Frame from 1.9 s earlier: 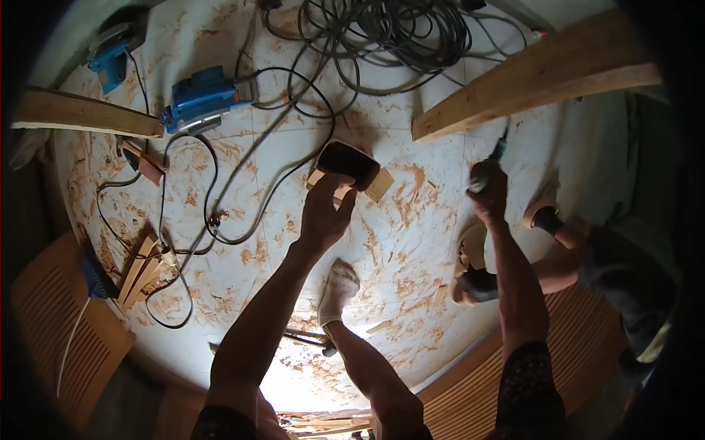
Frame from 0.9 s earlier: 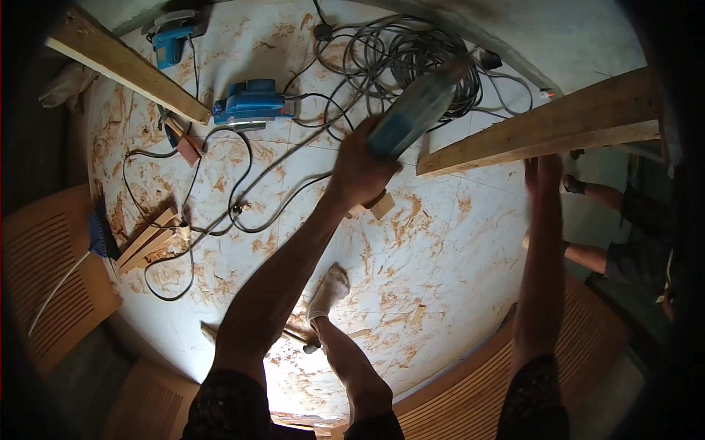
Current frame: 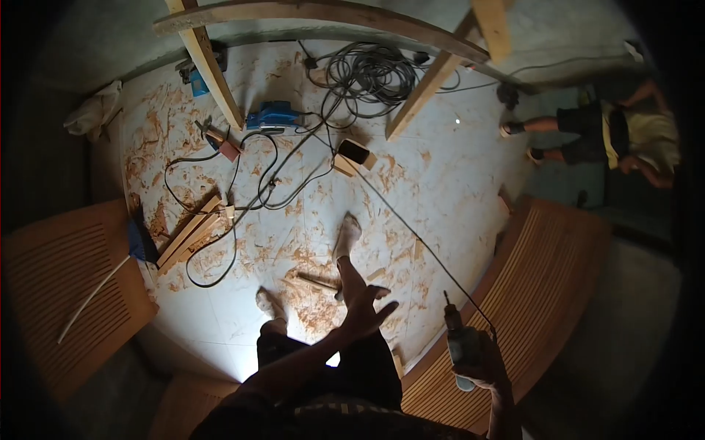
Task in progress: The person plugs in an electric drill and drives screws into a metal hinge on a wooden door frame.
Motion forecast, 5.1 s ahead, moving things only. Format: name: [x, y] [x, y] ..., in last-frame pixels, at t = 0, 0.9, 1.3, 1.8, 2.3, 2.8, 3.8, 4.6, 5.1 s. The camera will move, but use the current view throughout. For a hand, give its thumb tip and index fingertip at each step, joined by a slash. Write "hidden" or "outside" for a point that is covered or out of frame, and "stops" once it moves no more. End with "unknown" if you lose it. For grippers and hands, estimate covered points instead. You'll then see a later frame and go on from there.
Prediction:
teal electric drill: [463, 343] [515, 394] [405, 364] [239, 371] [272, 331] [272, 333] [265, 339] [237, 309] [234, 322]
white extension socket with black cable: [228, 211] [228, 211] [228, 211] [228, 211] [236, 212] [234, 214] [238, 208] [250, 290] [254, 299]
black drill cord with plug: [408, 225] [257, 235] [284, 243] [225, 312] [225, 312] [225, 312] [242, 198] [268, 268] [277, 286]
left hand: [396, 305]/[386, 292] [253, 316]/[239, 319] [236, 417]/[233, 417] [221, 371]/[233, 356] [264, 338]/[276, 325] [261, 333]/[273, 322] [256, 340]/[270, 328] [229, 316]/[234, 295] [221, 327]/[224, 309]
right hand: [455, 368]/[470, 340] [510, 439]/[498, 402] [411, 412]/[399, 383] [260, 373]/[245, 357] [238, 210]/[234, 204] [233, 209]/[222, 196] [228, 213]/[236, 210] [233, 299]/[235, 284] [224, 306]/[225, 300]

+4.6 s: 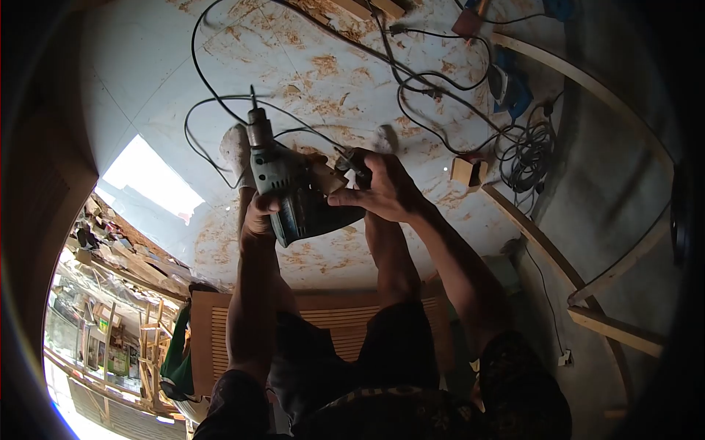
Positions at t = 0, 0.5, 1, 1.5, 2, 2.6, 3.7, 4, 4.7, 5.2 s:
teal electric drill: [289, 192] [260, 209] [282, 221] [266, 245] [277, 300] [182, 318] [154, 308] [124, 303] [112, 287] [113, 290]
cardboard box of screws: [469, 170] [469, 170] [469, 170] [469, 170] [458, 169] [164, 177] [141, 188] stops
white extension socket with black cable: [325, 176] [300, 180] [315, 194] [366, 78] stops
black drill cord with plug: [350, 161] [329, 187] [323, 194] [178, 151] stops
small black screw: hidden hidden hidden hidden hidden hidden hidden [117, 236] [89, 275] [86, 281]
left hand: [277, 206]/[303, 160] [232, 204]/[256, 160] [261, 223]/[286, 188] [272, 222]/[255, 203] [256, 302]/[268, 277] [183, 327]/[186, 314] [150, 312]/[154, 302] [122, 310]/[124, 298] [112, 297]/[113, 281] [115, 300]/[113, 286]
right hand: [332, 199]/[347, 168] [335, 222]/[351, 216] [342, 226]/[350, 219] [444, 157]/[454, 155] [453, 174]/[461, 167] [161, 204]/[160, 202] [122, 205]/[122, 202] [116, 237]/[117, 235] [85, 272]/[86, 271] [85, 280]/[86, 281]

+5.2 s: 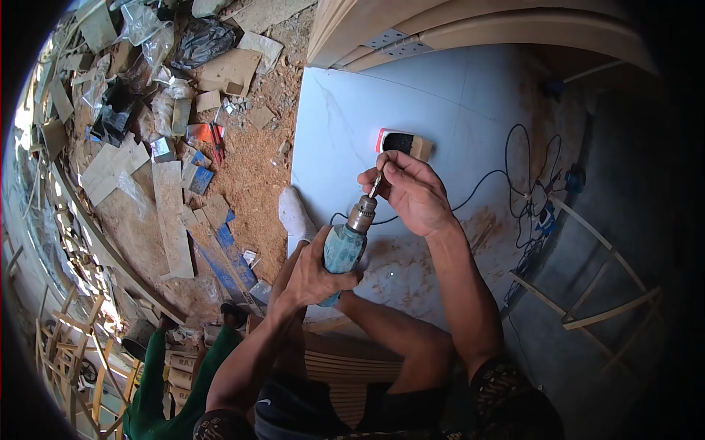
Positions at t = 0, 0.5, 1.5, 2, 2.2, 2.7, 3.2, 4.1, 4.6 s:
teal electric drill: [345, 249] [363, 270] [362, 166] [362, 164] [362, 159] [353, 143] stops
small black screw: [381, 170] [414, 190] [383, 73] [384, 72] [391, 64] [385, 54] stops
left hand: [355, 274]/[339, 240] [385, 291]/[369, 253] [373, 149]/[377, 134] [375, 64]/[398, 81] [384, 58]/[397, 72] [379, 50]/[389, 64] stops
right hand: [388, 166]/[381, 170] [422, 188]/[405, 194] [330, 190]/[350, 176] [330, 190]/[343, 178] [331, 184]/[361, 168] [329, 166]/[366, 151] [326, 161]/[369, 150] stops

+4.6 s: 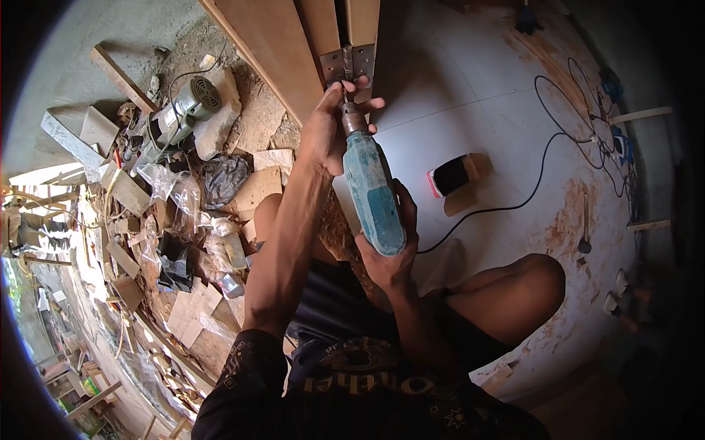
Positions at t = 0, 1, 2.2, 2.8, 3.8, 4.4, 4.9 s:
teal electric drill: [373, 190] [373, 175] [382, 219] [352, 199] [288, 245] [289, 248] [278, 246]
left hand: [334, 86]/[349, 91] [375, 127]/[372, 120] [327, 218]/[326, 222] [267, 282]/[269, 284] [289, 337]/[267, 347] [288, 336]/[262, 352] [290, 328]/[264, 349]
right hand: [364, 225]/[398, 185] [366, 220]/[399, 163] [395, 249]/[389, 223] [366, 216]/[363, 208] [307, 265]/[305, 255] [301, 260]/[296, 252] [293, 251]/[288, 249]

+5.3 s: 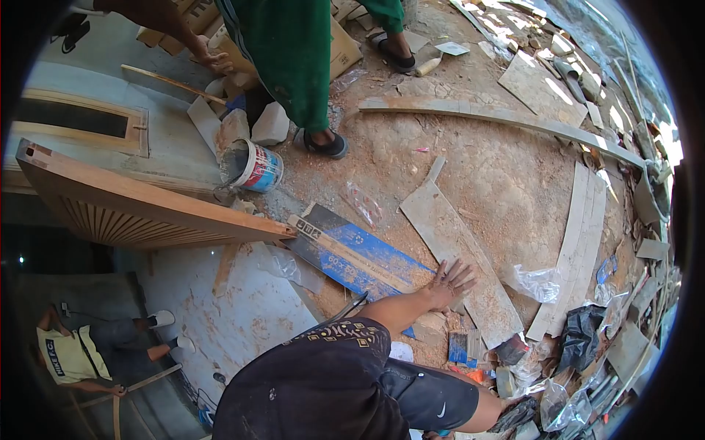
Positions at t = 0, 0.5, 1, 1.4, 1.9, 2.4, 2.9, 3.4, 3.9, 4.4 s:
teal electric drill: [441, 434] [442, 436] outside outside [445, 420] [513, 353] [481, 272] [488, 259] [484, 252] [498, 344]
left hand: [448, 316]/[475, 279] [447, 315]/[475, 278] [448, 315]/[475, 279] [447, 315]/[475, 280] [450, 313]/[476, 277] [428, 263]/[428, 264] [314, 203]/[312, 206] [251, 209]/[235, 196] [259, 211]/[249, 200] [261, 218]/[264, 202]
right hand: [433, 432]/[442, 424] [435, 428]/[445, 419] [431, 437]/[444, 426] outside [432, 326]/[456, 296] [500, 378]/[527, 345] [481, 303]/[504, 269] [497, 286]/[512, 249] [496, 280]/[506, 237] [475, 387]/[517, 345]

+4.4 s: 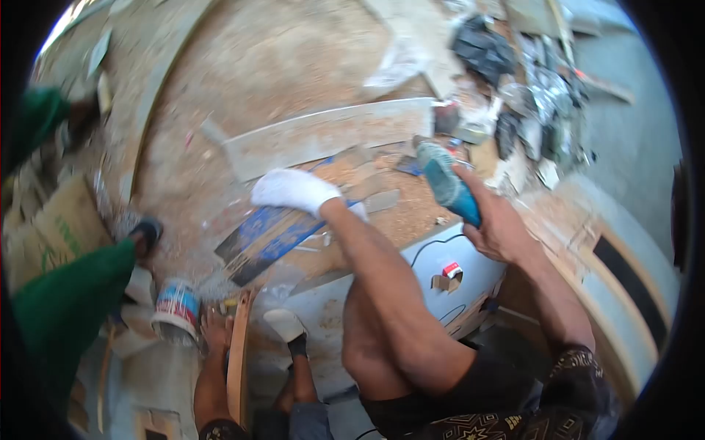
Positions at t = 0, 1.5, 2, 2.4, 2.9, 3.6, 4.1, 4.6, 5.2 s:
teal electric drill: [445, 181] [492, 242] [486, 251] [485, 255] [490, 271] [459, 330] [462, 323] [474, 316] [507, 309]
small black screw: hidden hidden hidden hidden hidden hidden hidden [500, 275] [518, 273]
left hand: [229, 318]/[212, 309] [538, 152]/[540, 150] [535, 152]/[537, 148] [535, 155]/[538, 148] [516, 188]/[511, 184] [456, 282]/[454, 275] [458, 282]/[457, 278] [500, 277]/[504, 270] [522, 271]/[524, 267]
right hand: [472, 226]/[460, 167] [491, 257]/[492, 241] [482, 265]/[488, 252] [481, 270]/[484, 257] [486, 285]/[489, 273] [457, 335]/[452, 332] [460, 329]/[455, 326] [471, 320]/[469, 315] [503, 322]/[503, 320]

